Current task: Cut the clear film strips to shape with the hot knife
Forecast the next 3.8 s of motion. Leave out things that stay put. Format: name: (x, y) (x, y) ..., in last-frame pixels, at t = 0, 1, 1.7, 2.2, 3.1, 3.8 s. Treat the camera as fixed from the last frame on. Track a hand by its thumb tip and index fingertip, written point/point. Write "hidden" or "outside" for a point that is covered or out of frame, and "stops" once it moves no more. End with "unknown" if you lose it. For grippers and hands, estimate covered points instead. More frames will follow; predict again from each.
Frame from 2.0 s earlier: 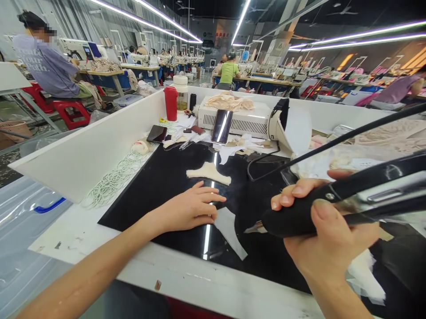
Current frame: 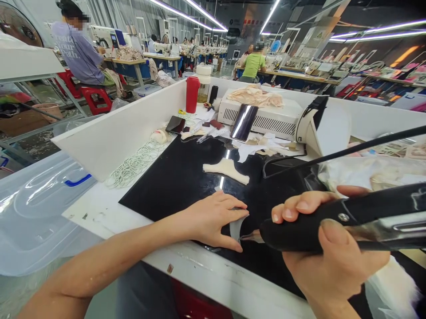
black corded hot knife: (346, 223) (373, 211) (364, 225) (376, 213) (360, 228) outside
translucent film piece: (235, 229) (246, 228) (246, 229) (250, 223) (249, 225) (258, 232)
left hand: (242, 252)/(252, 218) (241, 233)/(248, 234) (240, 240)/(248, 235) (239, 246)/(251, 239) (239, 248)/(249, 242) (250, 258)/(259, 247)
right hand: (315, 217)/(345, 192) (319, 202)/(352, 182) (326, 214)/(362, 193) (330, 201)/(367, 184) (315, 219)/(344, 194) (349, 212)/(397, 196)

